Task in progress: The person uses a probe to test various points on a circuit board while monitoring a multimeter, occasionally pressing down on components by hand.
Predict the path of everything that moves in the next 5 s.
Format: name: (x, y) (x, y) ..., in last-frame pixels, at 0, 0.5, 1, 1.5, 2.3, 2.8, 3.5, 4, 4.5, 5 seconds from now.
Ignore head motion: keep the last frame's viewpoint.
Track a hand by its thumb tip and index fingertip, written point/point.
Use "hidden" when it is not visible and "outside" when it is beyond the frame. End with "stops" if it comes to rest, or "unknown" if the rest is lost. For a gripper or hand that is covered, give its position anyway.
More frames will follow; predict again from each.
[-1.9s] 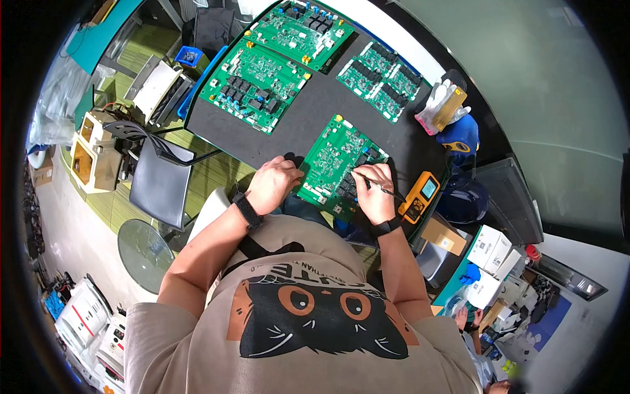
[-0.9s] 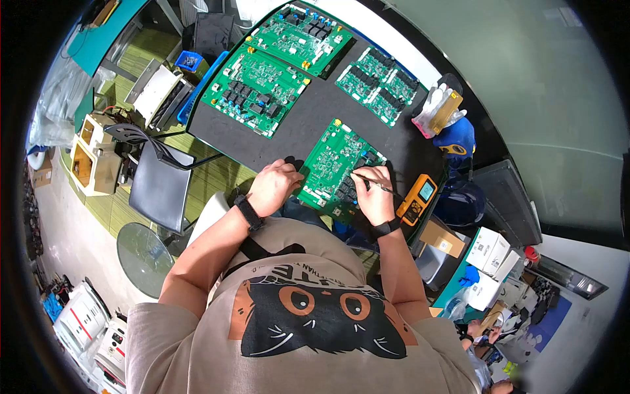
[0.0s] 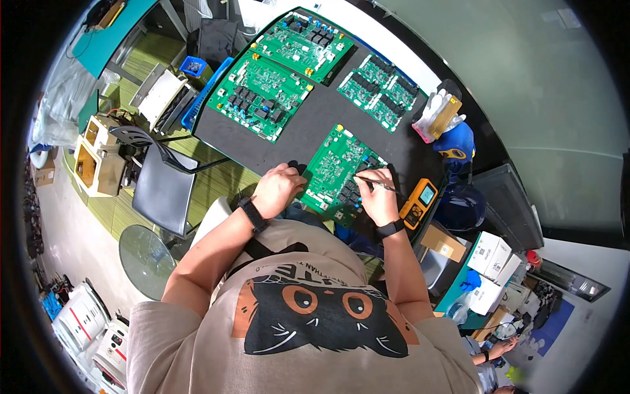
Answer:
thin black metal probe tool: (376, 183) (375, 183) (374, 183) (374, 184) (374, 179) (370, 181) (360, 184) stops
right hand: (358, 179)/(359, 178) (358, 179)/(359, 178) (358, 179)/(359, 178) (359, 179)/(358, 180) (358, 177)/(358, 177) (352, 177)/(353, 175) (343, 180)/(343, 178) stops

